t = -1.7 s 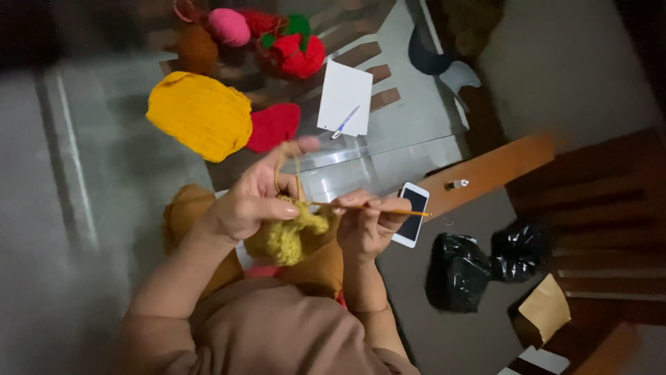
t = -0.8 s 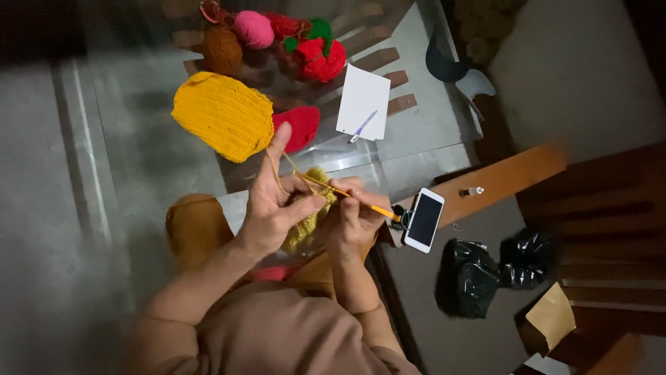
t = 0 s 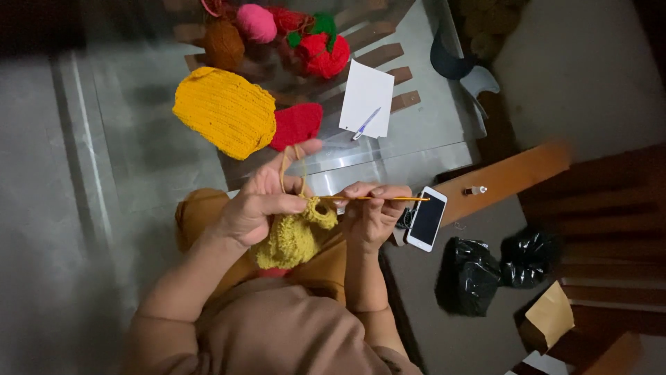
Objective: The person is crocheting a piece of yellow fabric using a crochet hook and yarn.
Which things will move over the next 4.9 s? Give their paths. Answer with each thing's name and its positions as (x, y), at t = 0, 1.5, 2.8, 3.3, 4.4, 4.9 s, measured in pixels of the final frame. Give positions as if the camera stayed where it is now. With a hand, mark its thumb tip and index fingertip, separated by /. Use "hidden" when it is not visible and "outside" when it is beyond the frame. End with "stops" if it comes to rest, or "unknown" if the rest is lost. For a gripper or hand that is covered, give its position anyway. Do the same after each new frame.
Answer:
orange crochet hook: (368, 198) (368, 195) (371, 201) (381, 221) (375, 203) (359, 209)
mustard-yellow crochet piece with working yarn: (293, 233) (309, 219) (305, 229) (306, 233) (308, 229) (315, 212)
left hand: (308, 204)/(316, 142) (313, 185)/(292, 198) (332, 219)/(319, 129) (317, 216)/(335, 151) (321, 211)/(322, 138) (330, 204)/(302, 125)
right hand: (379, 199)/(378, 195) (381, 192)/(377, 190) (381, 199)/(381, 198) (387, 224)/(387, 220) (387, 204)/(386, 203) (355, 207)/(364, 209)

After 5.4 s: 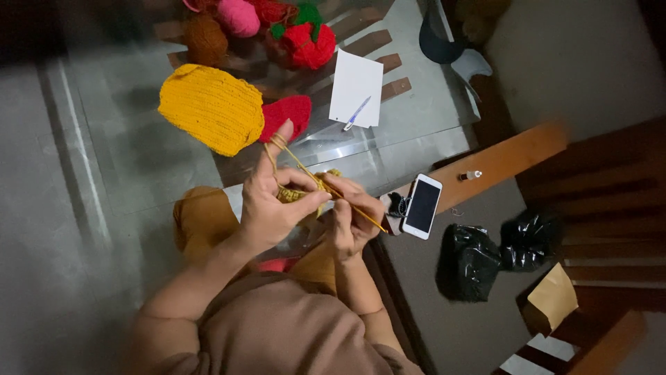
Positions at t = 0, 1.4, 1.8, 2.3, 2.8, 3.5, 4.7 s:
orange crochet hook: (349, 204) (349, 203) (350, 209) (372, 198) (326, 196) (358, 196) (353, 205)
mustard-yellow crochet piece with working yarn: (309, 196) (300, 209) (303, 212) (296, 209) (307, 192) (304, 177) (294, 213)
left hand: (327, 198)/(286, 127) (302, 191)/(294, 127) (321, 210)/(308, 140) (305, 190)/(299, 145) (317, 196)/(304, 140) (313, 199)/(310, 153) (314, 209)/(301, 126)
right hand: (341, 200)/(347, 200) (367, 207)/(361, 207) (330, 205)/(336, 201) (383, 204)/(379, 201) (334, 227)/(331, 202) (358, 196)/(365, 196) (359, 211)/(363, 208)

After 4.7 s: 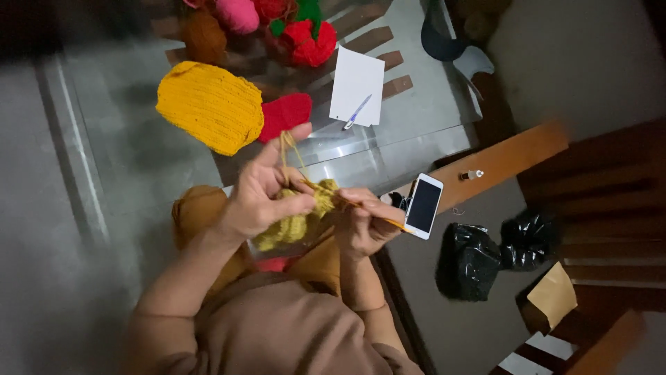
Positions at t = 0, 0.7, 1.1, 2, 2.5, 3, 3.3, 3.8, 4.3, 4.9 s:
orange crochet hook: (354, 205) (338, 198) (375, 205) (344, 183) (367, 188) (350, 211) (346, 192) (373, 197) (364, 202) (351, 211)
mustard-yellow crochet piece with working yarn: (295, 214) (314, 200) (287, 221) (313, 200) (300, 213) (311, 202) (305, 208) (305, 213) (315, 212) (314, 214)
left hand: (315, 210)/(301, 126) (326, 205)/(313, 140) (294, 201)/(309, 156) (319, 212)/(314, 147) (307, 196)/(308, 156) (316, 196)/(312, 168) (317, 193)/(306, 150) (309, 191)/(302, 170) (301, 172)/(305, 142) (331, 211)/(295, 133)
right hand: (360, 211)/(365, 209) (337, 203)/(338, 203) (386, 205)/(384, 203) (342, 188)/(343, 184) (380, 185)/(380, 185) (347, 201)/(367, 202) (351, 201)/(361, 202) (383, 193)/(383, 196) (362, 198)/(367, 196) (333, 219)/(346, 210)

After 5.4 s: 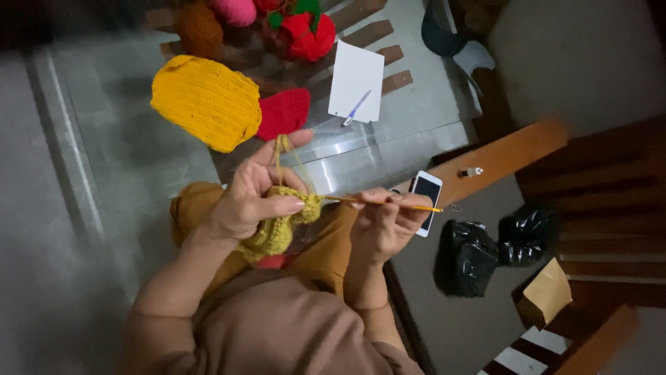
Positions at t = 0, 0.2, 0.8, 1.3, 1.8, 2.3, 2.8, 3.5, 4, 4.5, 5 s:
orange crochet hook: (381, 204) (376, 196) (363, 203) (341, 183) (363, 189) (355, 203) (369, 203) (353, 186) (343, 179) (355, 179) (362, 192)
mustard-yellow crochet piece with working yarn: (279, 221) (289, 211) (290, 212) (307, 190) (304, 213) (299, 218) (289, 218) (302, 210) (308, 198) (284, 211) (294, 208)
left hand: (305, 209)/(303, 131) (309, 198)/(306, 132) (308, 191)/(307, 128) (324, 200)/(316, 144) (316, 209)/(310, 140) (322, 200)/(299, 124) (308, 194)/(306, 133) (312, 211)/(313, 148) (310, 205)/(308, 151) (293, 190)/(287, 150) (292, 186)/(290, 148)
right hand: (394, 204)/(398, 204) (383, 196)/(389, 196) (361, 202)/(371, 205) (356, 191)/(364, 194) (371, 189)/(375, 189) (349, 199)/(358, 204) (369, 202)/(375, 202) (362, 183)/(366, 185) (342, 193)/(354, 187) (367, 176)/(365, 175) (370, 185)/(372, 187)

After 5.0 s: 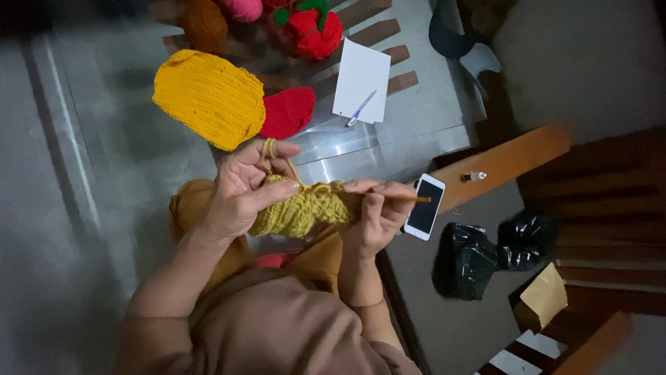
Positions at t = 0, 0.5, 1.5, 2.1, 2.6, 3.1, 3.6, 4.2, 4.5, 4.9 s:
orange crochet hook: (369, 195) (371, 180) (367, 205) (368, 204) (342, 191) (349, 181) (360, 184) (330, 190) (368, 195) (355, 188)
mustard-yellow crochet piece with working yarn: (300, 209) (305, 226) (309, 207) (298, 206) (302, 205) (306, 191) (301, 221) (304, 208) (294, 205) (297, 184)
left hand: (299, 187)/(298, 148) (301, 187)/(308, 192) (309, 191)/(305, 144) (309, 184)/(299, 131) (313, 181)/(306, 135) (322, 197)/(312, 166) (296, 214)/(303, 185) (319, 190)/(300, 133) (311, 188)/(299, 137) (313, 186)/(301, 142)
right hand: (378, 188)/(379, 190) (383, 173)/(383, 174) (365, 204)/(377, 201) (362, 203)/(368, 205) (341, 192)/(348, 191) (359, 180)/(361, 181) (371, 178)/(372, 178) (327, 199)/(339, 203) (371, 196)/(377, 197) (364, 190)/(372, 190)

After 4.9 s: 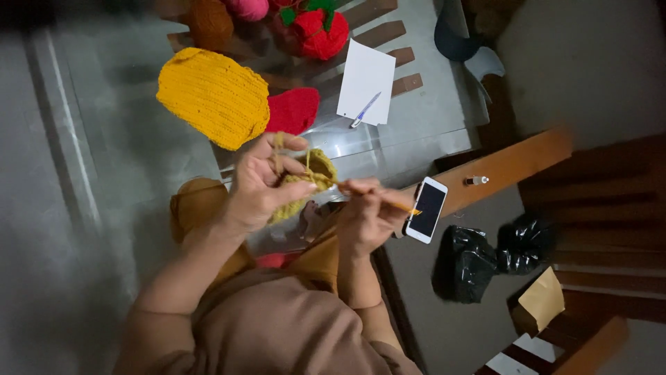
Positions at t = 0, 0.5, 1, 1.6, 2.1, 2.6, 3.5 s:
orange crochet hook: (360, 193) (373, 202) (359, 191) (369, 210) (354, 199) (366, 206) (332, 174)
mustard-yellow crochet piece with working yarn: (303, 187) (292, 199) (314, 203) (322, 201) (318, 201) (298, 206) (289, 190)
left hand: (319, 190)/(308, 146) (309, 186)/(295, 147) (327, 197)/(307, 132) (310, 204)/(319, 152) (333, 201)/(318, 135) (308, 185)/(306, 146) (296, 164)/(302, 149)
right hand: (369, 194)/(377, 195) (379, 203)/(384, 205) (360, 191)/(364, 196) (366, 205)/(371, 208) (351, 200)/(361, 202) (366, 208)/(372, 209) (327, 176)/(339, 174)

